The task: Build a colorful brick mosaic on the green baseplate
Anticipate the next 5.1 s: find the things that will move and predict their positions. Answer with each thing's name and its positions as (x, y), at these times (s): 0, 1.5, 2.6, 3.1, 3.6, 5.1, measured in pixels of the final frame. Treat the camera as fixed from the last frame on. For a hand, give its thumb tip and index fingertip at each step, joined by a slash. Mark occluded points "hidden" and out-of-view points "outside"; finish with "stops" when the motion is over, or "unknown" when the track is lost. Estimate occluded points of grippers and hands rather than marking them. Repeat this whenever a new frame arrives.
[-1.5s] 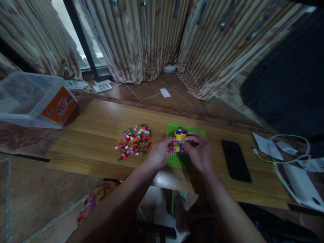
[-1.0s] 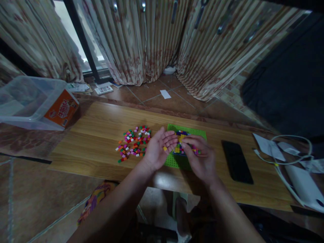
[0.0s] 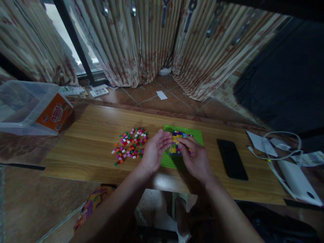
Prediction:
left hand: (163, 130)/(170, 135) (172, 139)/(173, 142) (182, 150)/(174, 139) (154, 131)/(155, 127) (107, 119)/(110, 120) (107, 126)/(108, 125)
right hand: (180, 145)/(173, 142) (181, 142)/(179, 143) (179, 138)/(184, 133) (181, 140)/(179, 136) (145, 151)/(140, 152) (143, 131)/(143, 131)

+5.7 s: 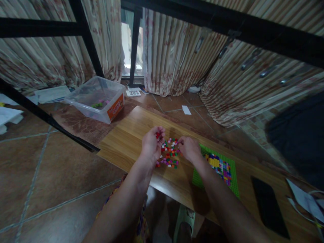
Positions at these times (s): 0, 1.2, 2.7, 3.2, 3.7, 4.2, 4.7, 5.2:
handful of red bricks: (158, 135) (156, 136) hidden hidden (161, 136) (150, 131) (157, 135) (158, 139)
left hand: (159, 129)/(162, 129) (157, 129)/(159, 128) (178, 140)/(176, 146) (172, 142)/(172, 144) (163, 128)/(165, 131) (152, 123)/(154, 126) (155, 126)/(161, 130) (155, 128)/(162, 131)
right hand: (181, 145)/(178, 144) (174, 133)/(170, 133) (182, 145)/(181, 146) (184, 152)/(183, 151) (176, 135)/(173, 134) (168, 149)/(168, 150) (170, 148)/(168, 147) (169, 140)/(167, 140)

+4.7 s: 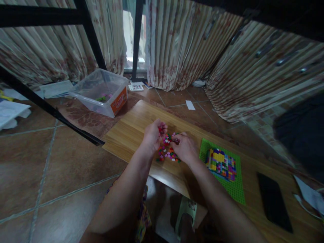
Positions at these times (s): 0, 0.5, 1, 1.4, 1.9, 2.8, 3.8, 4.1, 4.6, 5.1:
handful of red bricks: (161, 129) (162, 133) (153, 128) (164, 134) (160, 131) (159, 131) (163, 133) (165, 134) (154, 128) hidden
left hand: (158, 120)/(165, 124) (158, 121)/(166, 125) (152, 120)/(156, 120) (162, 124)/(167, 127) (160, 123)/(163, 124) (160, 123)/(162, 123) (163, 124)/(167, 125) (165, 126)/(168, 126) (156, 121)/(158, 122) (188, 135)/(183, 143)
right hand: (173, 142)/(171, 141) (173, 134)/(171, 134) (168, 147)/(165, 146) (174, 136)/(171, 136) (179, 150)/(177, 150) (172, 148)/(169, 149) (176, 138)/(173, 137) (179, 133)/(174, 133) (161, 161)/(157, 160) (186, 144)/(183, 141)

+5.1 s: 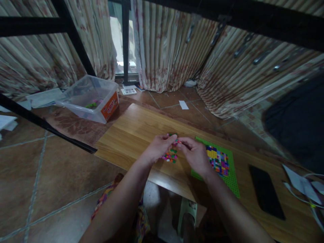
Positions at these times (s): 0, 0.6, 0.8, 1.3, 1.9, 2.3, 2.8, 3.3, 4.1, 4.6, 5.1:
handful of red bricks: hidden hidden hidden hidden hidden (200, 157) (203, 158) (203, 157) (203, 155) (207, 155) (206, 156)
small red brick: (178, 142) (175, 141) (174, 142) (188, 151) (227, 155) (219, 156) (217, 156) (219, 155) (218, 156) hidden hidden
left hand: (179, 135)/(175, 144) (177, 138)/(173, 143) (177, 140)/(172, 144) (171, 143)/(169, 146) (185, 139)/(181, 139) (211, 149)/(207, 151) (214, 152)/(210, 153) (214, 152)/(210, 152) (211, 148)/(210, 151) (204, 140)/(216, 147) (203, 143)/(217, 149)
right hand: (179, 144)/(176, 141) (174, 146)/(174, 143) (171, 146)/(171, 141) (186, 153)/(184, 152) (230, 158)/(227, 157) (221, 158)/(217, 156) (218, 156)/(216, 156) (222, 156)/(219, 156) (221, 154)/(220, 155) (220, 161)/(214, 156) (215, 161)/(210, 160)

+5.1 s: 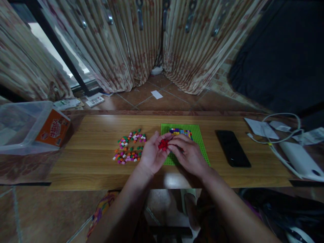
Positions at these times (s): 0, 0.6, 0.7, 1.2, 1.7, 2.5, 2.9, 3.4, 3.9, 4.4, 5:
handful of red bricks: (163, 144) (155, 144) (157, 145) (159, 146) (160, 147) (160, 145) (162, 146) (156, 148) (163, 149) (166, 149) (166, 150)
small red brick: hidden (185, 135) (182, 137) (177, 141) (177, 140) hidden hidden hidden hidden hidden hidden
left hand: (158, 132)/(169, 134) (159, 136)/(162, 136) (161, 137)/(163, 137) (164, 138)/(166, 138) (165, 138)/(166, 139) (154, 130)/(166, 135) (154, 130)/(169, 135) (161, 138)/(163, 139) (168, 141)/(171, 141) (170, 142)/(173, 142) (171, 141)/(173, 144)
right hand: (170, 147)/(167, 147) (185, 136)/(183, 136) (183, 138)/(181, 138) (179, 140)/(178, 140) (178, 139)/(180, 139) (176, 141)/(173, 142) (168, 144)/(163, 143) (178, 138)/(177, 137) (176, 140)/(175, 140) (177, 137)/(176, 138) (178, 137)/(176, 138)

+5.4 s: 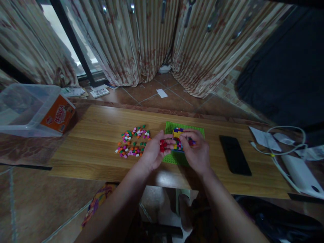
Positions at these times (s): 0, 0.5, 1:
left hand: (164, 132)/(173, 137) (161, 131)/(171, 136) (169, 138)/(172, 140)
right hand: (182, 137)/(179, 138) (168, 147)/(164, 144) (179, 139)/(179, 138)

